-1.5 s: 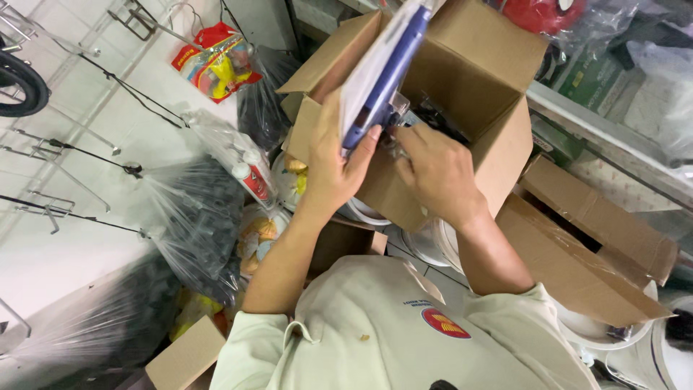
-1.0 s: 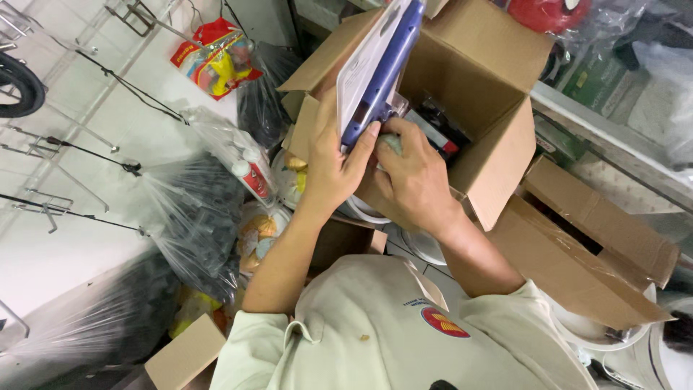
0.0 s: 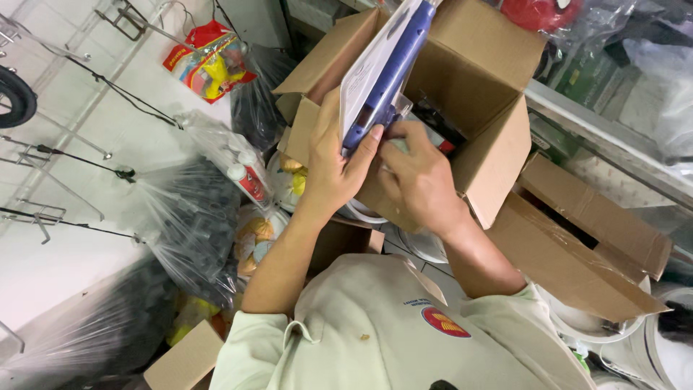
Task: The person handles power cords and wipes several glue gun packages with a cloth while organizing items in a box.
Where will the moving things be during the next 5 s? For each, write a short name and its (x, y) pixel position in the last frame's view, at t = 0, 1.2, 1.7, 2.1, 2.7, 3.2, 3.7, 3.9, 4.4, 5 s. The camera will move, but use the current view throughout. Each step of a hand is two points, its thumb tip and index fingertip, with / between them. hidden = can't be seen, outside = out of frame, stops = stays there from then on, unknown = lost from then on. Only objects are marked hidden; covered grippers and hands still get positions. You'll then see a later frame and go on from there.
large blue glue gun package with red and black front: (381, 74) (364, 81) (358, 79) (363, 77) (355, 79) (334, 70) (300, 74) (296, 79) (289, 85) (290, 89)
pale green wiping cloth: (396, 145) (433, 119) (436, 77) (406, 109) (411, 116) (371, 140) (387, 144) (410, 111) (385, 132) (379, 141)
left hand: (380, 127)/(368, 90) (362, 139)/(351, 113) (356, 139)/(343, 112) (360, 133)/(346, 103) (355, 131)/(344, 106) (340, 117)/(328, 99) (308, 105)/(291, 87) (301, 108)/(281, 88) (290, 110)/(273, 94) (275, 112)/(269, 94)
right hand: (386, 162)/(384, 147) (433, 117)/(429, 100) (432, 91)/(421, 75) (404, 125)/(391, 112) (415, 132)/(402, 117) (378, 164)/(371, 145) (399, 161)/(387, 134) (406, 126)/(406, 95) (384, 148)/(383, 120) (380, 163)/(372, 132)

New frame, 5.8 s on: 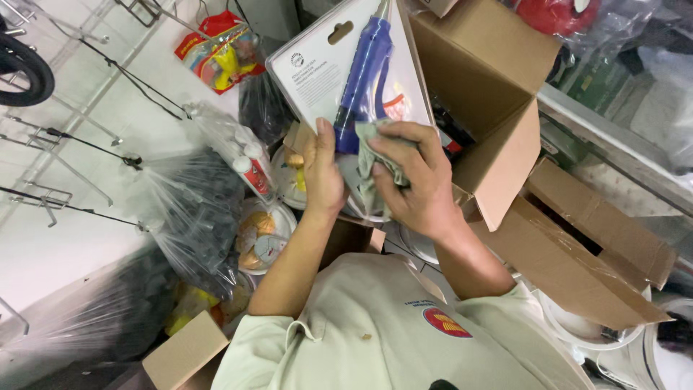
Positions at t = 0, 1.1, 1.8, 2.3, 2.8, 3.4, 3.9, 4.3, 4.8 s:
large blue glue gun package with red and black front: (357, 81) (335, 109) (305, 83) (329, 91) (297, 98) (384, 63) outside outside hidden
pale green wiping cloth: (375, 160) (464, 142) (401, 124) (362, 118) (424, 139) (457, 141) (493, 21) outside outside
left hand: (317, 122)/(340, 107) (266, 125)/(290, 100) (369, 140)/(346, 112) (330, 148)/(327, 120) (291, 150)/(286, 125) (320, 115)/(310, 78) outside outside outside
right hand: (373, 169)/(368, 144) (492, 114)/(464, 82) (364, 162)/(368, 126) (373, 141)/(376, 122) (420, 139)/(430, 82) (428, 121)/(422, 106) outside outside outside

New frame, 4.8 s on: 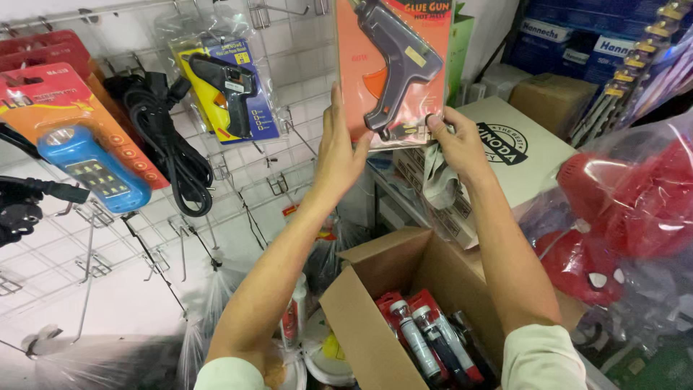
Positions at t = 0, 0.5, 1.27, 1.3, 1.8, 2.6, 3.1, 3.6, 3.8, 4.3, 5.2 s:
large blue glue gun package with red and black front: (392, 60) (379, 50) (355, 98) (355, 98) hidden hidden hidden hidden hidden hidden hidden
pale green wiping cloth: (440, 179) (426, 159) (403, 181) (397, 183) (383, 266) (435, 294) (463, 340) (458, 300) (463, 259) (421, 252) (417, 259)
small black glue gun package with yellow and blue card: (468, 336) (468, 336) (468, 336) (468, 336) hidden hidden hidden (424, 286) (407, 263) (401, 253) (405, 260)
left hand: (368, 135)/(332, 86) (362, 129)/(341, 77) (381, 204)/(363, 157) (384, 209)/(363, 161) (385, 257)/(384, 239) (401, 283)/(396, 268) (399, 284)/(393, 271) (410, 305)/(416, 285) (402, 277)/(404, 263) (397, 272)/(391, 249) (402, 277)/(397, 256)
right hand: (429, 118)/(422, 113) (414, 107)/(406, 104) (408, 150)/(404, 141) (405, 155)/(400, 144) (382, 281)/(382, 243) (424, 291)/(442, 295) (466, 332)/(468, 324) (446, 286)/(447, 275) (476, 241)/(476, 243) (416, 254)/(420, 245) (424, 268)/(414, 248)

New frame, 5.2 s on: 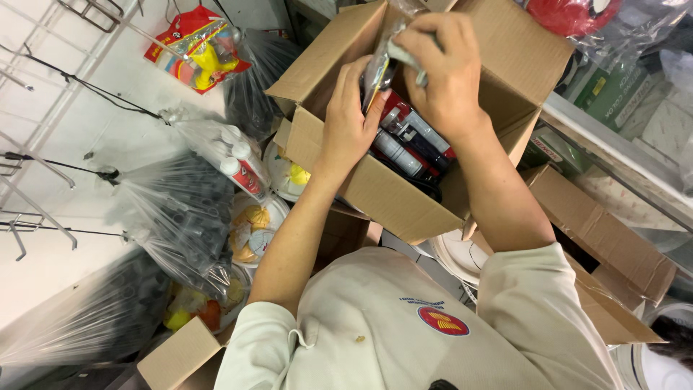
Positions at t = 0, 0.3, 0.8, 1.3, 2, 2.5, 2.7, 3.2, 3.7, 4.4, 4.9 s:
pale green wiping cloth: (407, 56) (421, 44) (397, 74) (432, 53) (428, 41) (386, 59) (382, 70) (358, 95) (364, 89) (385, 86) (380, 66)
small black glue gun package with yellow and blue card: (381, 60) (385, 63) (378, 61) (379, 60) (354, 57) (342, 71) (342, 71) (332, 64) (324, 66) (325, 74) (325, 58)
left hand: (389, 92)/(372, 60) (387, 90)/(371, 59) (384, 91)/(369, 57) (383, 92)/(365, 58) (366, 82)/(354, 66) (327, 87)/(324, 64) (332, 89)/(333, 65) (321, 89)/(333, 63) (306, 79)/(312, 57) (304, 102)/(309, 70) (296, 81)/(306, 56)
right hand: (418, 65)/(402, 39) (423, 51)/(413, 27) (401, 84)/(389, 60) (425, 57)/(429, 36) (427, 42)/(427, 20) (402, 65)/(389, 40) (396, 78)/(382, 52) (372, 108)/(350, 92) (374, 116)/(352, 101) (387, 88)/(377, 76) (386, 81)/(383, 59)

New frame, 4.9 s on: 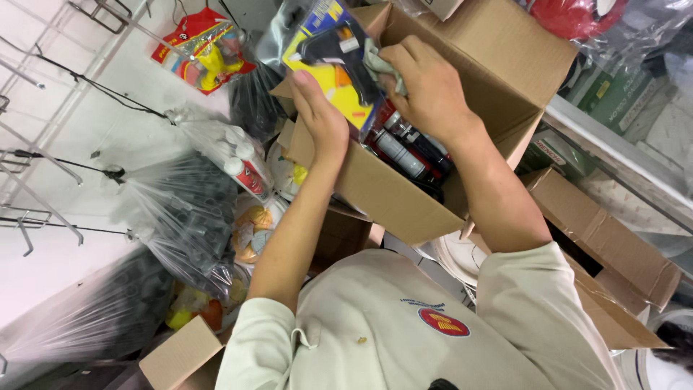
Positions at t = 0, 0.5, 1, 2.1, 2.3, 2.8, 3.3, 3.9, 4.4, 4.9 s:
pale green wiping cloth: (381, 65) (392, 64) (349, 152) (378, 90) (378, 88) (395, 75) (472, 28) (420, 48) (417, 62) (425, 45)
small black glue gun package with yellow and blue card: (327, 56) (319, 50) (321, 45) (338, 37) (346, 40) (375, 53) (400, 62) (372, 57) (387, 60) (385, 54)
left hand: (299, 79)/(309, 55) (273, 66)/(285, 40) (271, 66)/(277, 43) (343, 43)/(317, 18) (334, 44)/(328, 17) (372, 56)/(362, 21) (390, 73)/(391, 40) (350, 56)/(352, 28) (389, 69)/(372, 26) (378, 63)/(378, 48)
right hand: (388, 80)/(384, 58) (408, 71)/(394, 56) (366, 149)/(344, 138) (375, 92)/(381, 82) (373, 87)/(380, 75) (389, 68)/(403, 63) (481, 4)/(489, 7) (402, 52)/(401, 23) (417, 74)/(415, 37) (422, 46)/(432, 21)

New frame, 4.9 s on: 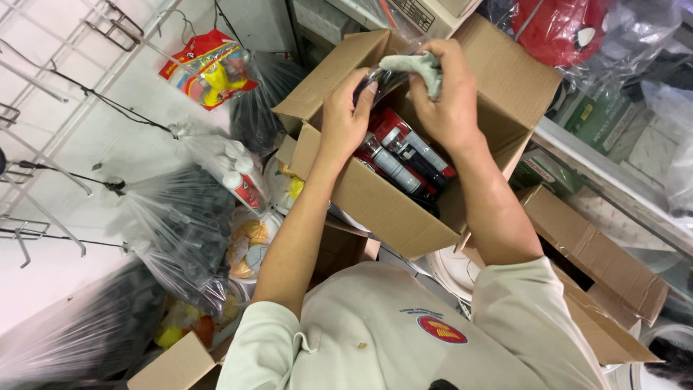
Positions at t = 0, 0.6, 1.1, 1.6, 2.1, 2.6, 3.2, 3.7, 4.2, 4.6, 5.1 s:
pale green wiping cloth: (418, 70) (388, 84) (444, 62) (450, 59) (411, 40) (397, 73) (405, 72) (402, 77) (367, 96) (378, 93) (374, 84)
small black glue gun package with yellow and blue card: (381, 78) (374, 78) (392, 52) (391, 80) (380, 79) (373, 67) (361, 64) (333, 60) stops
left hand: (374, 85)/(375, 72) (368, 88)/(370, 74) (384, 96)/(389, 86) (372, 89)/(365, 56) (390, 97)/(369, 69) (375, 89)/(355, 68) (366, 85)/(347, 69) (344, 80)/(325, 66) (336, 78)/(319, 65) (339, 79)/(322, 69) (333, 80)/(318, 71)
right hand: (415, 71)/(424, 49) (392, 97)/(383, 73) (472, 36)/(452, 30) (436, 62)/(432, 45) (419, 63)/(423, 42) (411, 82)/(401, 68) (407, 80)/(401, 61) (414, 71)/(410, 55) (390, 110)/(376, 97) (382, 112)/(376, 97) (390, 99)/(381, 85)

